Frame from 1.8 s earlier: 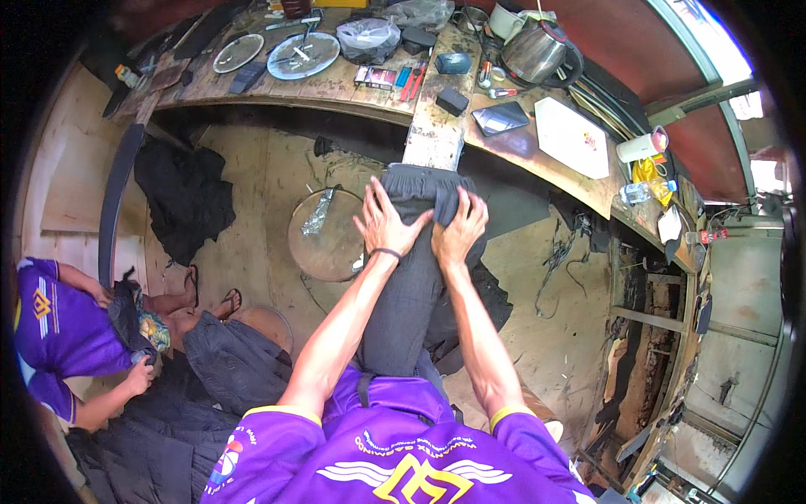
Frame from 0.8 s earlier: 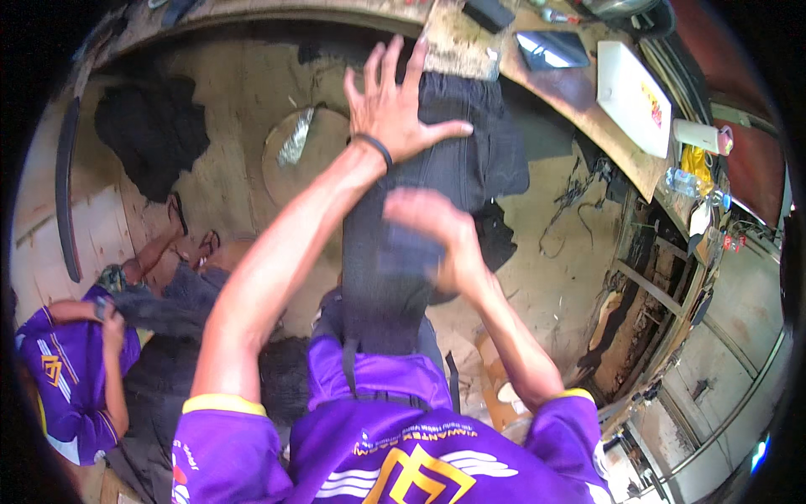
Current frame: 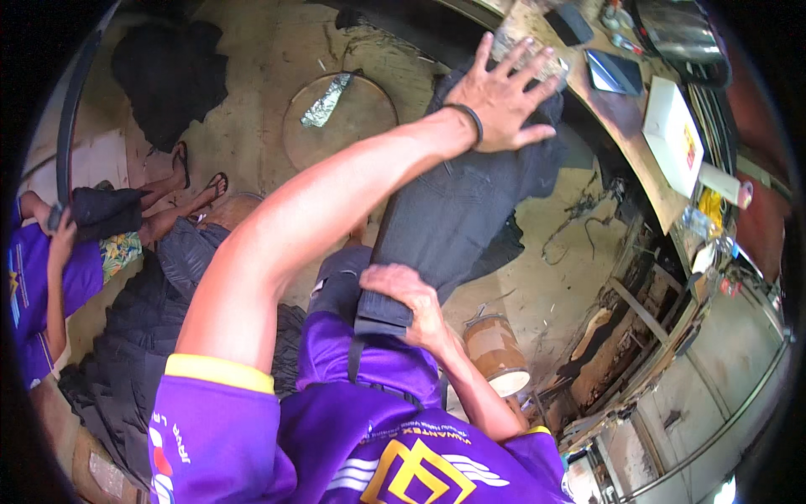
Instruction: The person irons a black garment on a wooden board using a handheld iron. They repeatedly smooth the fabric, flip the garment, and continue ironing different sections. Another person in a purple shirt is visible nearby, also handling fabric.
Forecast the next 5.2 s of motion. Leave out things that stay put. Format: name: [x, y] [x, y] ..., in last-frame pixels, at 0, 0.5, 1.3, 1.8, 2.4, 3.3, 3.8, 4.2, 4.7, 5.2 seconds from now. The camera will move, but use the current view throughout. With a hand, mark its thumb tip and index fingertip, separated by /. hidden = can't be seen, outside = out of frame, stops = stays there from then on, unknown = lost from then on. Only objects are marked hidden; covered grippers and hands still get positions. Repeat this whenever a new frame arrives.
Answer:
dark folded sanding pad: [383, 315] [473, 257] [480, 245] [423, 249] [400, 318] [402, 319] [539, 218] [390, 306] [375, 166] [478, 191]
black elastic-waist pants: [453, 208] [421, 265] [411, 238] [442, 188] [452, 197] [449, 201] [443, 226] [401, 271] [451, 200] [440, 223]
left hand: [548, 128]/[555, 77] [395, 246]/[381, 208] [448, 252]/[477, 194] [521, 200]/[509, 155] [530, 188]/[514, 142] [527, 170]/[539, 87] [535, 119]/[526, 59] [369, 258]/[376, 246] [357, 312]/[356, 294] [473, 163]/[464, 95]
right hand: [385, 314]/[363, 283] [453, 255]/[488, 251] [466, 235]/[500, 227] [407, 244]/[413, 203] [404, 311]/[387, 271] [408, 311]/[393, 271] [522, 213]/[572, 188] [403, 296]/[403, 277] [388, 180]/[386, 133] [476, 199]/[508, 170]

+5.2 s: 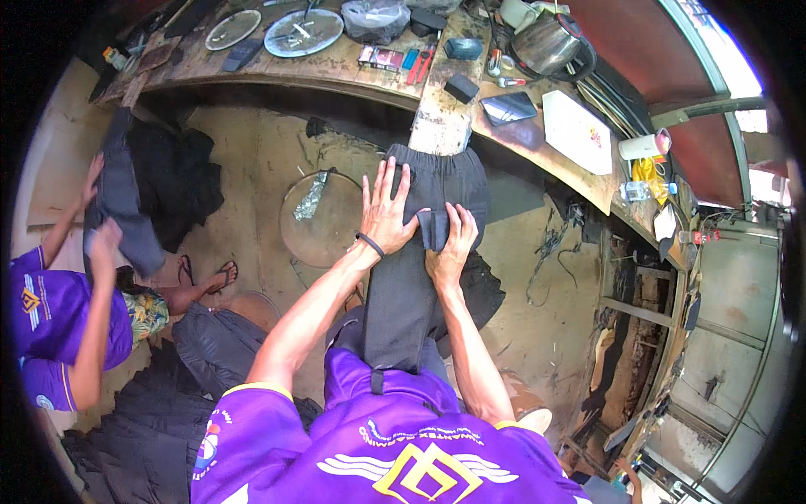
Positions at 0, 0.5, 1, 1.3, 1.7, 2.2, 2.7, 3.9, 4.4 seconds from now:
dark folded sanding pad: [435, 228] [439, 229] [446, 221] [449, 238] [393, 262] [400, 308] [392, 361] [492, 414] [454, 353]
black elastic-waist pants: [413, 258] [410, 260] [401, 246] [400, 259] [421, 248] [417, 261] [418, 268] [458, 369] [425, 309]
left hand: [426, 209]/[407, 161] [417, 216]/[404, 189] [411, 201]/[392, 173] [440, 193]/[421, 134] [447, 201]/[431, 134] [446, 195]/[421, 131] [446, 191]/[423, 133] [468, 378]/[471, 344] [284, 386]/[276, 388]
right hand: [435, 236]/[450, 204] [435, 240]/[457, 207] [439, 237]/[463, 206] [429, 260]/[450, 232] [384, 286]/[370, 256] [402, 315]/[385, 285] [398, 352]/[370, 330] [484, 403]/[494, 399] [434, 352]/[463, 334]

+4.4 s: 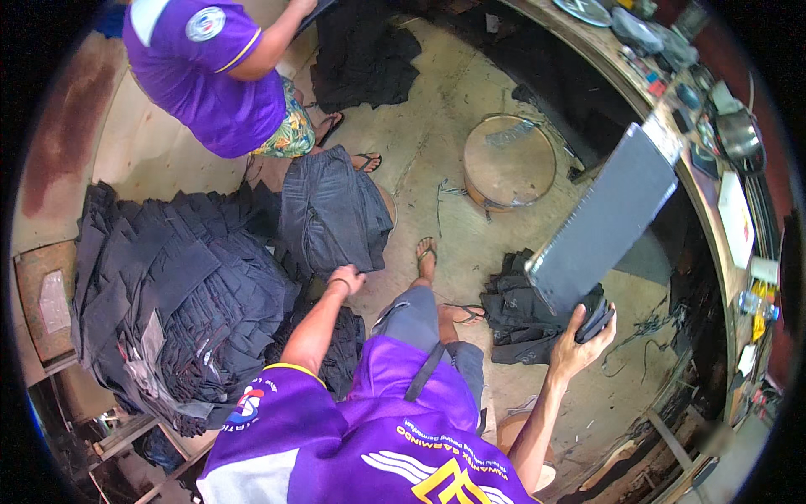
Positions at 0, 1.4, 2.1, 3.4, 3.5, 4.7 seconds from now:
dark folded sanding pad: [593, 320] [564, 294] [565, 288] [585, 347] [584, 350] [551, 333]
black elastic-waist pants: hidden hidden hidden [471, 273] [471, 285] [515, 302]
black elastic-waist pants: [332, 214] [349, 191] [348, 211] [554, 161] stops
left hand: [367, 277]/[355, 276] [324, 238]/[327, 209] [315, 252]/[321, 239] [468, 310]/[471, 302] [472, 326]/[473, 319] [518, 286]/[501, 251]
right hand: [579, 307]/[609, 307] [568, 284]/[594, 280] [569, 278]/[594, 274] [570, 327]/[598, 331] [567, 332]/[596, 334] [530, 328]/[546, 315]

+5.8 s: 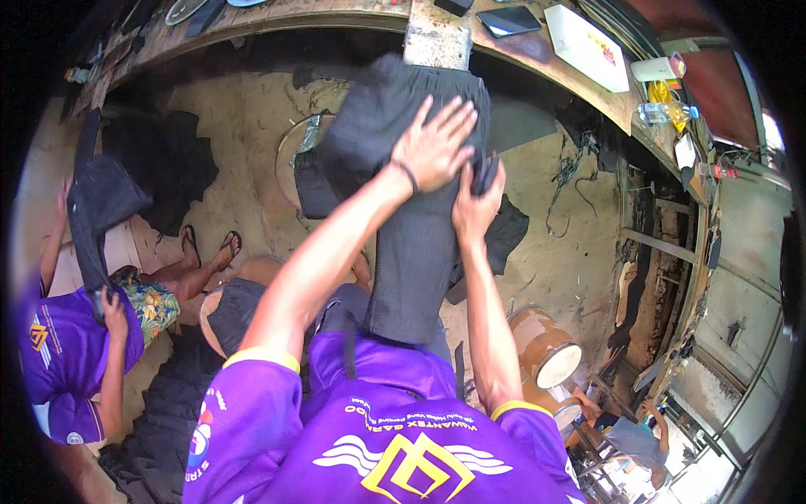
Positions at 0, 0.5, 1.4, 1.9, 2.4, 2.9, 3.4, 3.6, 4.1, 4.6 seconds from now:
dark folded sanding pad: [484, 173] [468, 188] [420, 202] [430, 249] [441, 178] [438, 172] [440, 204] [447, 155] [406, 282] [399, 223]
black elastic-waist pants: [409, 202] [408, 187] [416, 142] [421, 157] [416, 224] [422, 238] [428, 160] [419, 164] [425, 167] [431, 163]
left hand: [468, 158]/[471, 121] [445, 130]/[445, 97] [477, 98]/[444, 77] [476, 97]/[444, 73] [381, 198]/[375, 187] [410, 191]/[364, 149] [456, 110]/[395, 54] [457, 110]/[413, 39] [467, 108]/[464, 57] [480, 95]/[469, 53]
right hand: [459, 181]/[494, 169] [451, 182]/[483, 168] [428, 229]/[393, 203] [437, 248]/[402, 219] [452, 204]/[446, 172] [424, 193]/[435, 154] [438, 203]/[427, 165] [427, 186]/[417, 145] [415, 279]/[382, 248] [402, 262]/[381, 235]

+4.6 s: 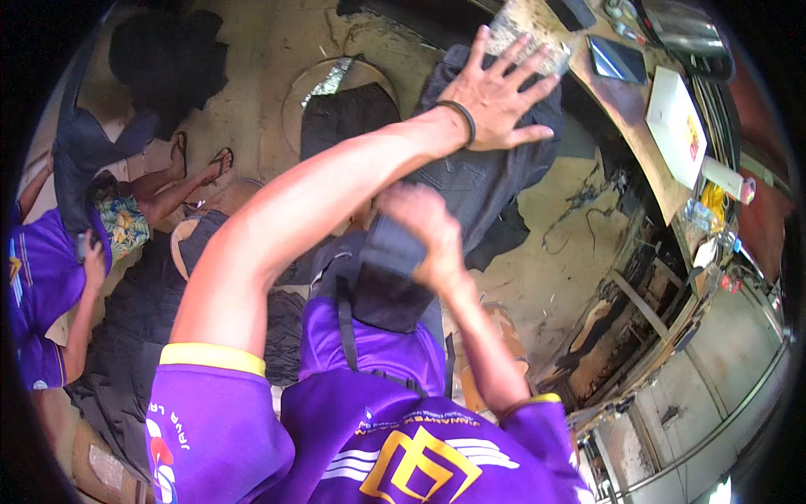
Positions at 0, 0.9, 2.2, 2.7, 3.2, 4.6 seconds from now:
dark folded sanding pad: [394, 246] [375, 325] [405, 261] [358, 341] [394, 291] [495, 176]
black elastic-waist pants: [453, 189] [375, 234] [428, 161] [420, 177] [431, 172] [423, 195]
left hand: [544, 136]/[557, 80] [332, 257]/[337, 243] [536, 146]/[550, 101] [524, 116]/[547, 66] [516, 165]/[553, 102] [467, 176]/[470, 113]
right hand: [384, 288]/[370, 255] [371, 322]/[385, 302] [407, 274]/[396, 233] [363, 340]/[355, 308] [402, 271]/[395, 230] [486, 177]/[522, 152]

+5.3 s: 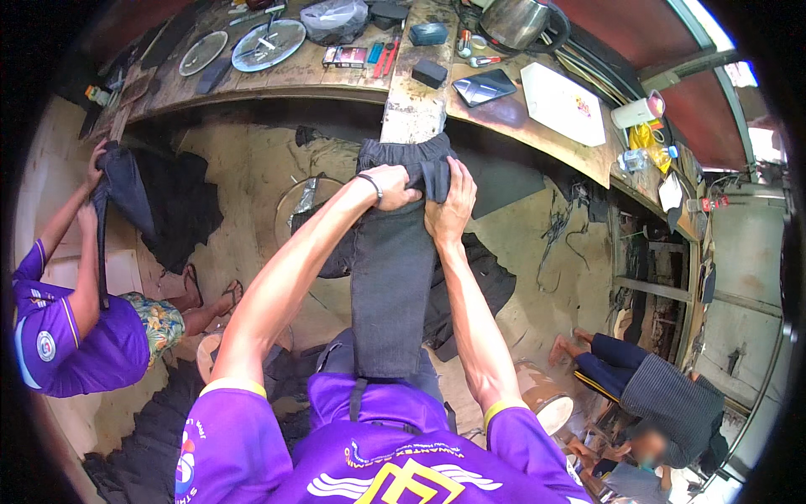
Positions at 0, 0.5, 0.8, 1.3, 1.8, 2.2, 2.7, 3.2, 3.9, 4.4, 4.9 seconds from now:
dark folded sanding pad: [437, 179] [371, 347] [377, 292] [386, 344] [470, 171] [446, 409] [473, 375] [471, 339] [462, 242] [444, 242] [372, 322]
black elastic-waist pants: [393, 252] [404, 235] [404, 233] [404, 235] [393, 239] [395, 405] [479, 296] stops
black elastic-waist pants: [325, 246] [325, 246] [325, 246] [325, 246] [325, 246] [325, 246] [325, 246] [334, 266] [390, 306] [385, 238] [398, 234]
left hand: [419, 201]/[393, 191] [426, 183]/[385, 117] [424, 173]/[377, 129] [423, 167]/[376, 138] [371, 158]/[351, 151] [374, 433]/[378, 408] [378, 291]/[369, 280] [350, 292]/[350, 286] [410, 240]/[405, 226] [444, 213]/[439, 179] [432, 200]/[430, 177]
right hand: [434, 197]/[450, 162] [392, 329]/[358, 300] [387, 293]/[359, 263] [401, 327]/[363, 300] [442, 186]/[459, 183] [428, 405]/[436, 392] [468, 369]/[467, 374] [411, 400]/[413, 378] [439, 251]/[467, 229] [433, 233]/[443, 228] [383, 314]/[377, 286]

